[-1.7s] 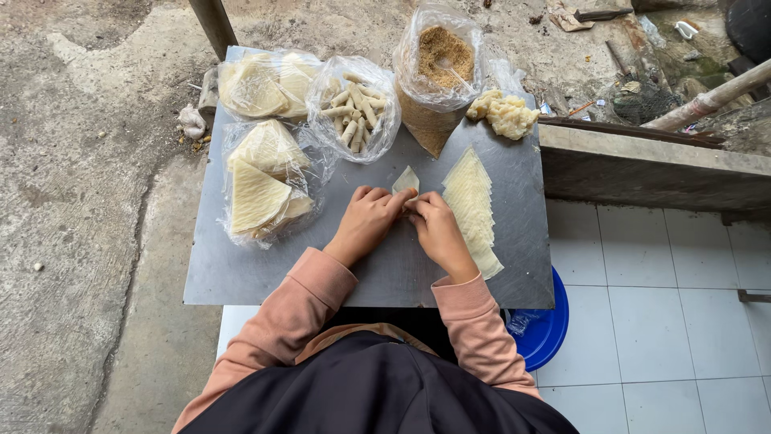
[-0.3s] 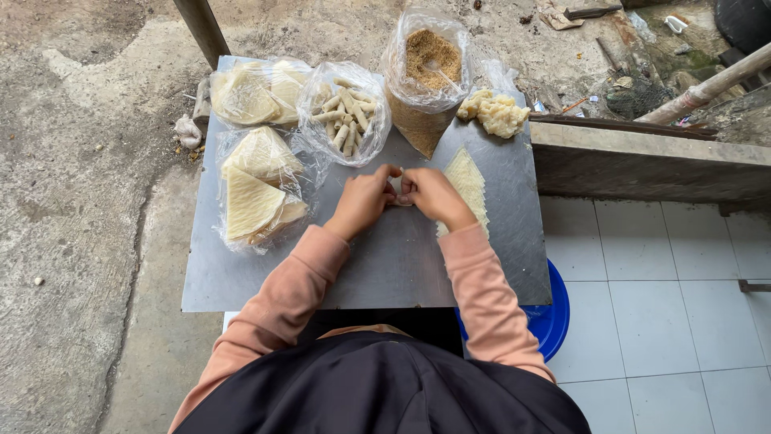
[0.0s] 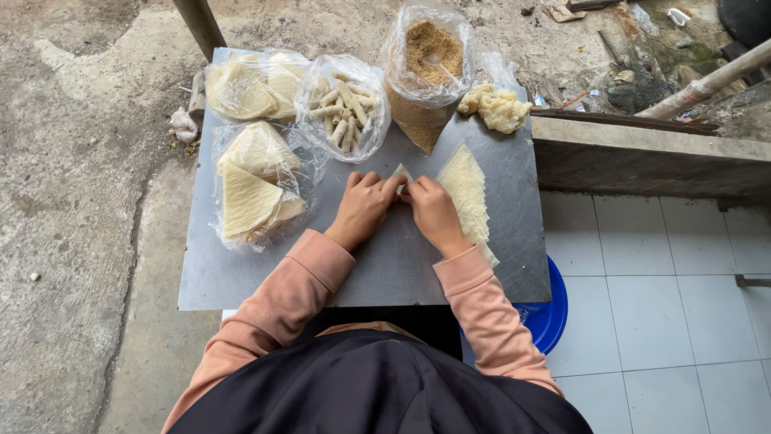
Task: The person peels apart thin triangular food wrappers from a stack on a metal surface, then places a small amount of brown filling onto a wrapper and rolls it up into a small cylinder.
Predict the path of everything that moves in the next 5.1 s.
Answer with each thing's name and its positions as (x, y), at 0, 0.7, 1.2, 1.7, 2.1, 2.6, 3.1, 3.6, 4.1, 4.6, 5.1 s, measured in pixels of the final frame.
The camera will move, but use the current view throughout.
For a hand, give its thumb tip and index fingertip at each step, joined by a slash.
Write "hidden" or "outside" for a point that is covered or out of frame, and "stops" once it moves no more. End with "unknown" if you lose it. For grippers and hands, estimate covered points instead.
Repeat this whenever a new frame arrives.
thin triangular food wrapper: hidden hidden hidden hidden hidden hidden (472, 260) (473, 259) (477, 259) (516, 247) (459, 192)
left hand: (395, 194)/(402, 177) (395, 186)/(390, 171) (391, 181)/(390, 169) (394, 174)/(392, 160) (387, 177)/(395, 161) (396, 165)/(392, 143) (379, 145)/(364, 117) (441, 241)/(464, 224) (458, 262)/(469, 239) (449, 247)/(465, 233) (392, 221)/(391, 203)
right hand: (404, 196)/(407, 192) (403, 187)/(407, 183) (403, 184)/(407, 179) (402, 177)/(405, 172) (404, 181)/(403, 175) (404, 157)/(414, 153) (511, 219)/(510, 215) (464, 274)/(468, 271) (459, 271)/(468, 265) (533, 239)/(528, 234) (475, 183)/(470, 179)

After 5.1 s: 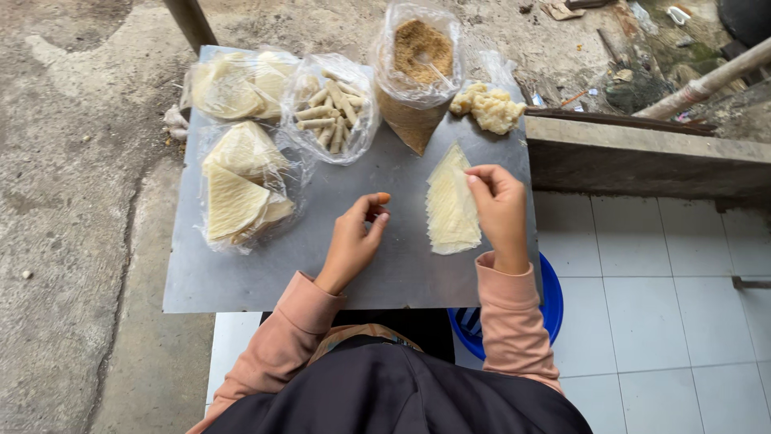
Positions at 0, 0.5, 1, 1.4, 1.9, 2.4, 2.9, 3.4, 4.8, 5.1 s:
thin triangular food wrapper: (453, 187) (386, 209) stops
small clear plastic spoon: (438, 74) (438, 74) (435, 66) (436, 48) (438, 58) (450, 58) (414, 213) (400, 225) (422, 57) (422, 57)
left hand: (385, 215)/(384, 197) (372, 228)/(362, 204) (367, 229)/(360, 200) (366, 228)/(354, 199) (365, 228)/(355, 200) (363, 228)/(354, 199) (363, 227)/(355, 199) (364, 225)/(358, 199) (378, 230)/(370, 200) (379, 230)/(371, 200)
right hand: (469, 179)/(465, 174) (455, 135)/(457, 131) (438, 67)/(445, 66) (458, 27)/(446, 26) (462, 41)/(446, 45) (495, 54)/(481, 54) (455, 202)/(442, 203) (431, 222)/(421, 221) (409, 231)/(415, 228) (401, 232)/(403, 230)

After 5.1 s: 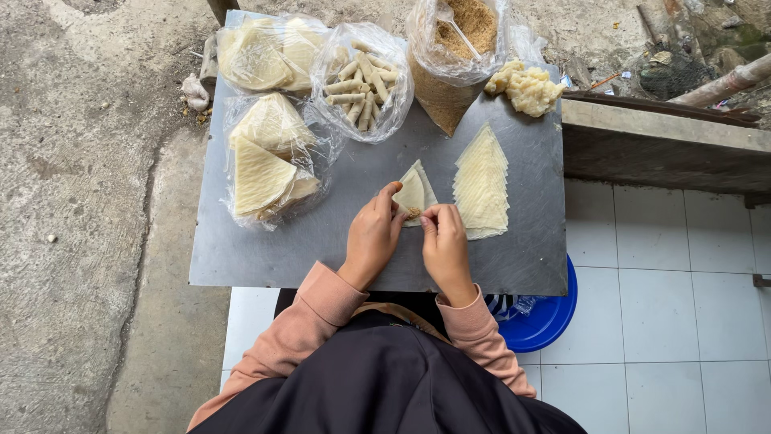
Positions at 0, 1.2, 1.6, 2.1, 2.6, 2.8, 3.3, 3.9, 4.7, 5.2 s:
thin triangular food wrapper: (411, 195) (409, 192) (404, 191) (410, 189) (413, 188) (410, 183) (412, 184) (412, 181) (411, 180) (415, 169)
left hand: (403, 214)/(396, 184) (401, 215)/(400, 194) (403, 204)/(403, 176) (406, 202)/(397, 185) (405, 197)/(405, 180) (399, 188)/(401, 166) (402, 188)/(396, 167) (401, 192)/(398, 169) (402, 171)/(388, 136) (417, 174)/(414, 147)
right hand: (425, 217)/(427, 215) (408, 215)/(408, 208) (408, 205)/(417, 197) (410, 200)/(411, 197) (416, 203)/(418, 197) (413, 192)/(419, 187) (412, 190)/(419, 188) (412, 191)/(418, 183) (414, 170)/(428, 167) (480, 91)/(491, 84)

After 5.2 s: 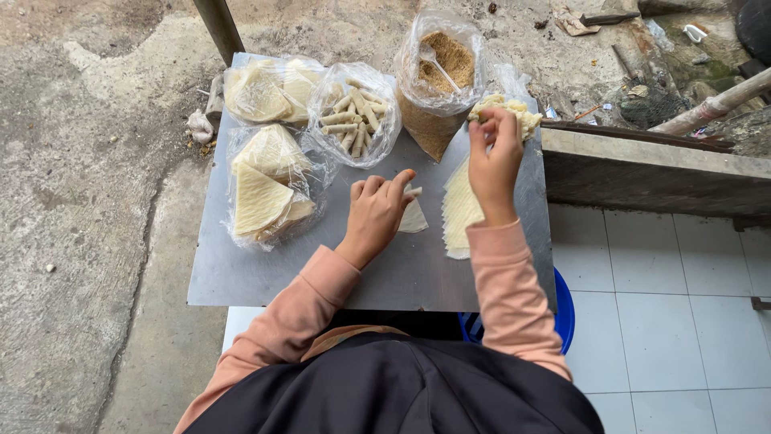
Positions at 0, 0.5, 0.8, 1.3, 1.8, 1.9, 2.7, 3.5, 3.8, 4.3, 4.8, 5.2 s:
small clear plastic spoon: (441, 70) (441, 62) (445, 51) (452, 61) (497, 93) (479, 135) (418, 215) (451, 174) (461, 67) (460, 77) stops
left hand: (413, 197)/(410, 172) (337, 113)/(293, 79) (327, 112)/(304, 71) (353, 138)/(313, 104) (384, 221)/(376, 186) (382, 221)/(378, 188) (382, 218)/(375, 186) (378, 218)/(378, 185) (380, 220)/(375, 187) (393, 220)/(393, 188) (401, 220)/(406, 190) (402, 220)/(407, 189)
right hand: (470, 121)/(480, 114) (448, 73)/(457, 71) (459, 56)/(460, 62) (473, 61)/(467, 61) (519, 97)/(512, 92) (511, 146)/(504, 140) (440, 217)/(436, 212) (477, 187)/(471, 181) (484, 62)/(484, 62) (432, 221)/(435, 214) (430, 228)/(434, 226) (418, 223)/(420, 217)

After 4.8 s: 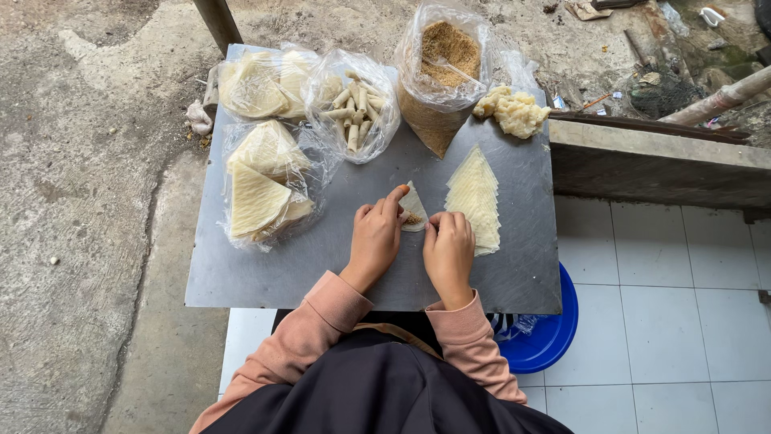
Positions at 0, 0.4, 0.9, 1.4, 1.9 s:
right hand: (429, 225)/(433, 222) (417, 221)/(419, 214) (410, 226)/(408, 212) (410, 210)/(409, 205) (410, 210)/(409, 204)

